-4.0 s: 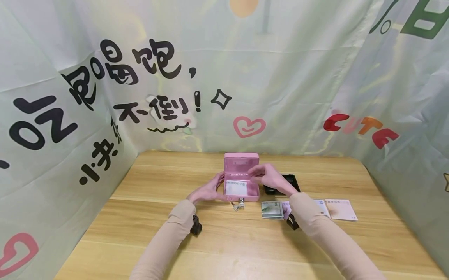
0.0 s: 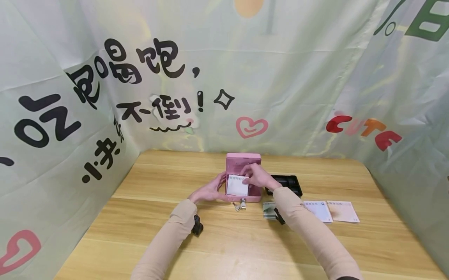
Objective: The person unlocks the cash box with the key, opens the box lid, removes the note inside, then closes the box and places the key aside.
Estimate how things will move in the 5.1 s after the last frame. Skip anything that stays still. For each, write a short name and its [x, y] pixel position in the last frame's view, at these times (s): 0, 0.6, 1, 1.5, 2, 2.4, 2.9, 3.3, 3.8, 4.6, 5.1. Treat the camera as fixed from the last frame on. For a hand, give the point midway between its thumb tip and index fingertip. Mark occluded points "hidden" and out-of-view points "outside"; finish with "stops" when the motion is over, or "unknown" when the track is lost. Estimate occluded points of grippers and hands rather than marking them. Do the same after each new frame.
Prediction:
folded pale green banknote: [238, 185] [245, 181] [254, 194] [266, 211] [274, 224] [276, 230] [276, 234] stops
right hand: [246, 181] [255, 178] [265, 189] [275, 204] [283, 217] [284, 223] [283, 226] [284, 226] [287, 216] [257, 180] [245, 182]

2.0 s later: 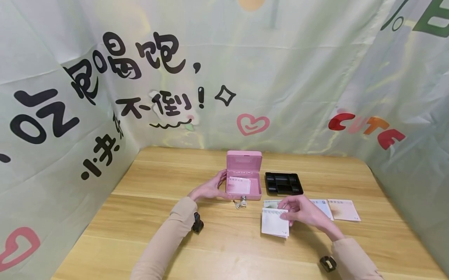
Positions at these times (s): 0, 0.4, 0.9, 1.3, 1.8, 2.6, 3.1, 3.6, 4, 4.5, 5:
folded pale green banknote: [275, 222] [277, 229] [277, 232] stops
right hand: [284, 216] [285, 222] [284, 225] [285, 224] [288, 215] [258, 178] [246, 180] stops

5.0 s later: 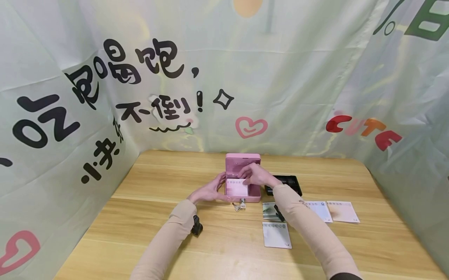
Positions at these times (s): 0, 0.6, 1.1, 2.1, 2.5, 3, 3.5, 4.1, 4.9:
folded pink banknote: [237, 187] [238, 185] [240, 180] [258, 189] [273, 199] [295, 213] [305, 223] [307, 232] [304, 234]
right hand: [245, 182] [246, 180] [250, 174] [269, 181] [287, 191] [309, 205] [318, 213] [318, 222] [314, 224]

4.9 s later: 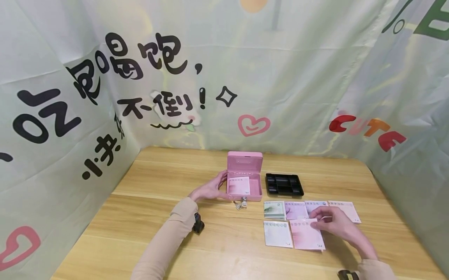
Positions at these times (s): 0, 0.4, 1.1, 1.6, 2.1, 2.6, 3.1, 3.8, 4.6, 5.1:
right hand: [316, 224] [316, 223] [307, 197] [269, 173] [248, 176] [245, 182] [246, 186] [246, 186] [245, 185] [246, 182]

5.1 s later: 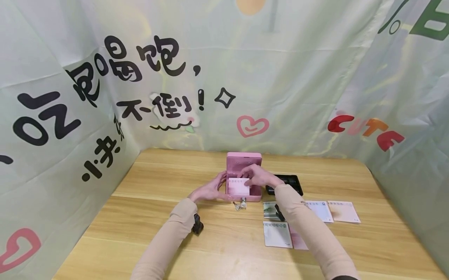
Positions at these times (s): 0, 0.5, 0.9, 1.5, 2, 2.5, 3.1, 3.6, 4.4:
folded pink banknote: [239, 187] [241, 182] [246, 178] [259, 183] [275, 185] [293, 196] [317, 208] [333, 218] [337, 233]
right hand: [245, 183] [248, 175] [255, 171] [270, 175] [288, 178] [306, 189] [329, 199] [343, 207] [343, 220]

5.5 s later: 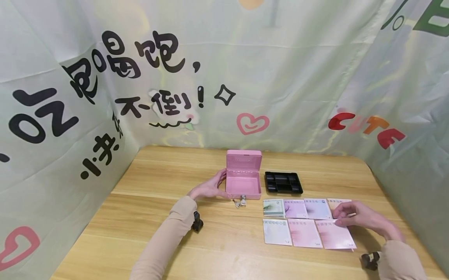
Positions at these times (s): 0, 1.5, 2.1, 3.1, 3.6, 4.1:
right hand: [342, 222] [305, 179] [288, 182] stops

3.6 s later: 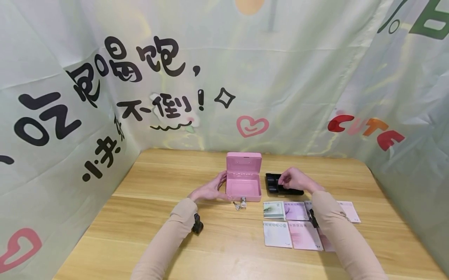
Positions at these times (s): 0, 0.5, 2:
black plastic coin tray: [284, 184] [283, 182] [258, 183]
right hand: [287, 187] [285, 186] [260, 186]

